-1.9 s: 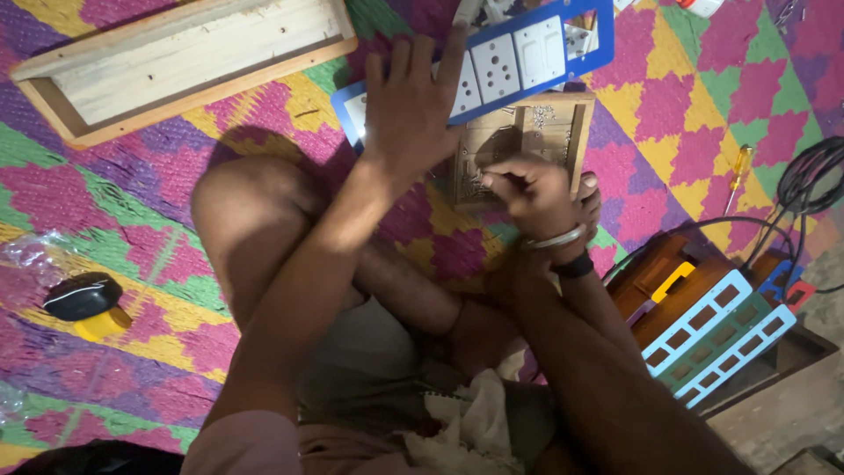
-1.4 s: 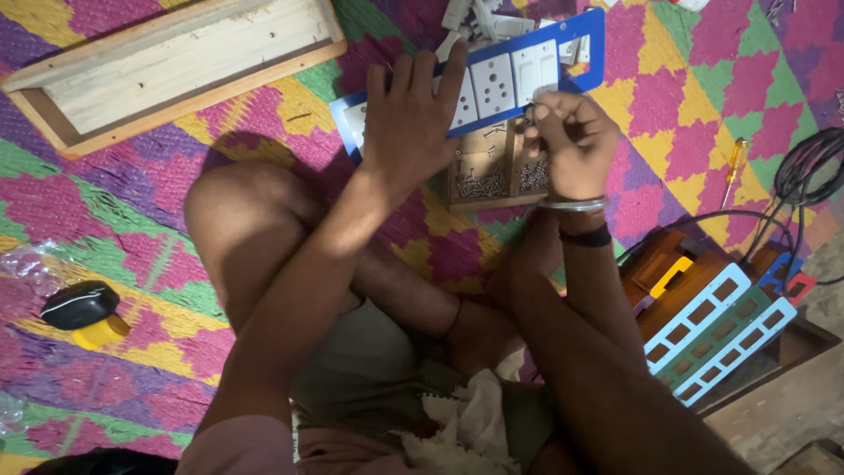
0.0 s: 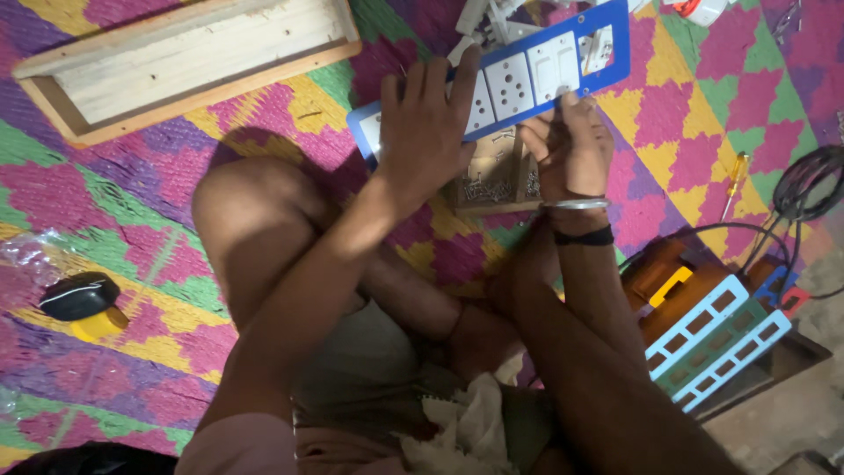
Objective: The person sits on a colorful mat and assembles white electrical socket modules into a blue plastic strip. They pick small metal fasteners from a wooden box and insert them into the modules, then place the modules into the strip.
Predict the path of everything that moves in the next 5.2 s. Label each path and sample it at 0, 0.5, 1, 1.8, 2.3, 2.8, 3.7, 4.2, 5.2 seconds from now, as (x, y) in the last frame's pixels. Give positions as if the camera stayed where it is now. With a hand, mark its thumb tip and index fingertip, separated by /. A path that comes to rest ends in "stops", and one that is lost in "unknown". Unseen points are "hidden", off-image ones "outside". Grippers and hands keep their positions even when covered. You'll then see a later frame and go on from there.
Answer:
blue plastic strip with white socket modules: (488, 90) (476, 82) (474, 82) (480, 93) (481, 100) (486, 93) (480, 86) (477, 87) (491, 118)
left hand: (472, 134)/(470, 43) (469, 130)/(458, 32) (462, 129)/(459, 31) (464, 139)/(470, 49) (460, 136)/(473, 49) (472, 144)/(471, 52) (464, 132)/(464, 40) (463, 126)/(463, 42) (469, 136)/(489, 68)
right hand: (566, 94)/(560, 101) (526, 116)/(528, 124) (478, 185)/(476, 180) (578, 111)/(580, 101) (565, 94)/(565, 90) (578, 90)/(580, 105) (548, 122)/(550, 134) (481, 183)/(483, 176) (576, 76)/(588, 68)

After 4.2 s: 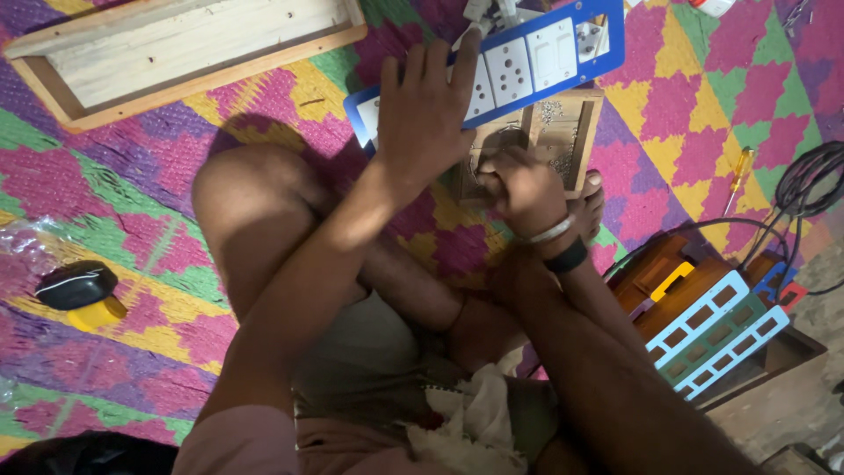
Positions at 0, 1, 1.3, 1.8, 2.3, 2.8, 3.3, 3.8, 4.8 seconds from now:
blue plastic strip with white socket modules: (483, 77) (496, 108) (480, 77) (483, 78) (483, 79) (484, 80) (484, 81) (492, 96) (498, 106)
left hand: (467, 116)/(470, 29) (473, 127)/(496, 57) (464, 113)/(469, 23) (465, 119)/(472, 28) (461, 116)/(474, 28) (461, 121)/(476, 30) (463, 118)/(476, 30) (465, 130)/(485, 42) (471, 113)/(493, 50)
right hand: (484, 175)/(486, 168) (583, 66)/(595, 59) (555, 125)/(553, 120) (482, 176)/(488, 159) (499, 176)/(491, 158) (489, 181)/(495, 160) (495, 184)/(482, 177) (545, 142)/(550, 137) (566, 77)/(569, 74)

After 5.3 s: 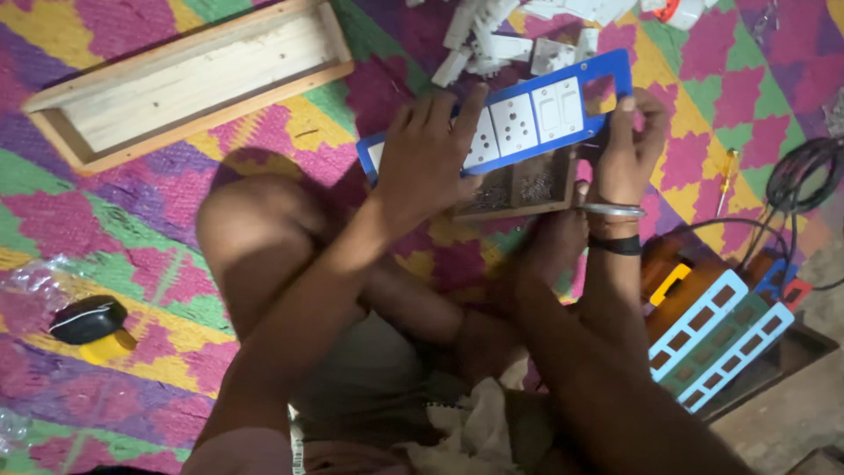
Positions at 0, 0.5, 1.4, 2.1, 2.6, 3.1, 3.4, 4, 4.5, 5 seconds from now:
blue plastic strip with white socket modules: (494, 131) (497, 170) (465, 146) (479, 164) (478, 168) (478, 171) (479, 169) (479, 162) (473, 159) (471, 156)
left hand: (475, 173)/(478, 84) (487, 212)/(555, 152) (445, 149)/(497, 146) (469, 163)/(513, 166) (470, 171)/(515, 160) (468, 175)/(509, 161) (468, 175)/(510, 164) (457, 159)/(515, 144) (456, 157)/(506, 144) (456, 156)/(501, 138)
right hand: (631, 90)/(631, 89) (604, 111)/(586, 107) (510, 183)/(518, 177) (540, 134)/(532, 135) (539, 130)/(541, 145) (538, 129)/(543, 147) (544, 136)/(542, 148) (569, 154)/(544, 120) (552, 156)/(544, 164) (515, 184)/(517, 183)

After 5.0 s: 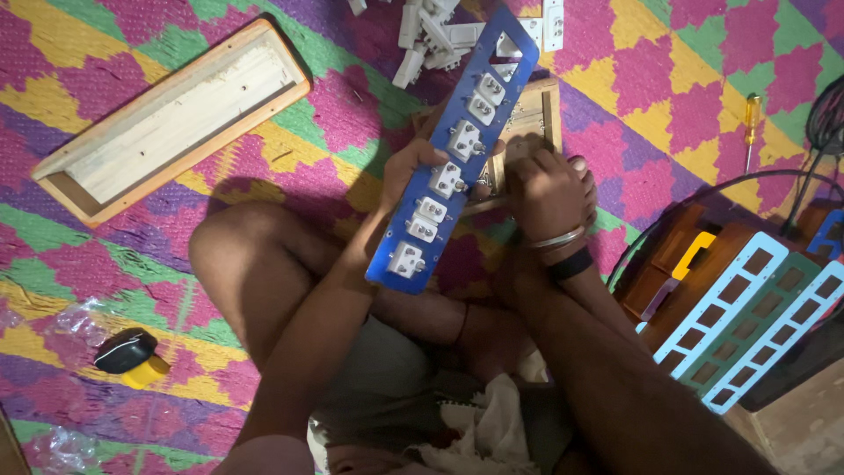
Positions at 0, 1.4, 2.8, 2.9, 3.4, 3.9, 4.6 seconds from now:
blue plastic strip with white socket modules: (455, 152) (470, 162) (457, 148) (459, 150) (478, 173) stops
left hand: (437, 154)/(485, 128) (459, 167)/(493, 145) (443, 155)/(484, 129) (450, 156)/(488, 138) (471, 187)/(498, 110) (474, 192)/(502, 106) (476, 191)/(504, 106)
right hand: (512, 171)/(513, 169) (530, 115)/(519, 151) (526, 152)/(525, 143) (524, 150)/(526, 144) (534, 111)/(536, 104) (532, 114)/(535, 111) (528, 113)/(532, 110)

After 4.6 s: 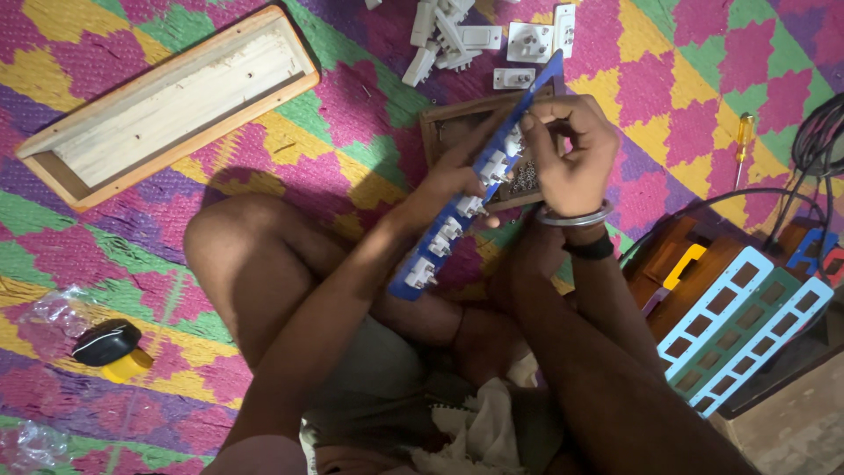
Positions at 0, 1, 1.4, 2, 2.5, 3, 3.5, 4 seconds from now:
blue plastic strip with white socket modules: (481, 178) (462, 148) (468, 152) (480, 167) (483, 170) (485, 171) (486, 170) (509, 195)
left hand: (479, 194)/(510, 110) (462, 162)/(475, 98) (466, 164)/(480, 104) (481, 180)/(496, 117) (484, 182)/(500, 122) (488, 177)/(505, 119) (486, 178)/(501, 118) (511, 236)/(551, 183)
right hand: (534, 118)/(537, 116) (546, 153)/(544, 144) (520, 173)/(520, 171) (543, 145)/(542, 138) (529, 133)/(528, 124) (526, 135)/(529, 131) (541, 124)/(533, 126) (576, 135)/(541, 125)

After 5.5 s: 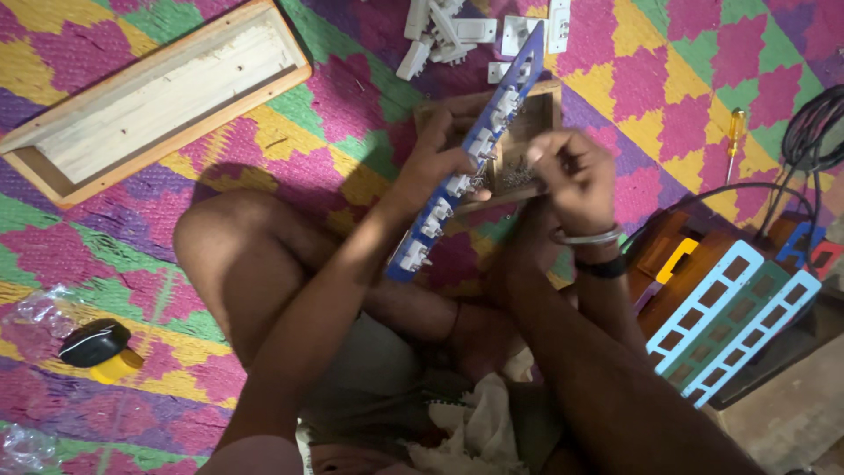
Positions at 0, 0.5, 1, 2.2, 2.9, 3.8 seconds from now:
blue plastic strip with white socket modules: (470, 156) (480, 171) (483, 172) (487, 179) (493, 187) (474, 176)
left hand: (473, 166)/(480, 104) (485, 172)/(505, 114) (486, 178)/(502, 124) (495, 180)/(509, 124) (498, 189)/(515, 136) (474, 152)/(516, 137)
right hand: (534, 151)/(536, 150) (524, 129)/(527, 125) (521, 129)/(521, 126) (540, 115)/(543, 125) (544, 126)/(564, 128) (614, 119)/(601, 123)

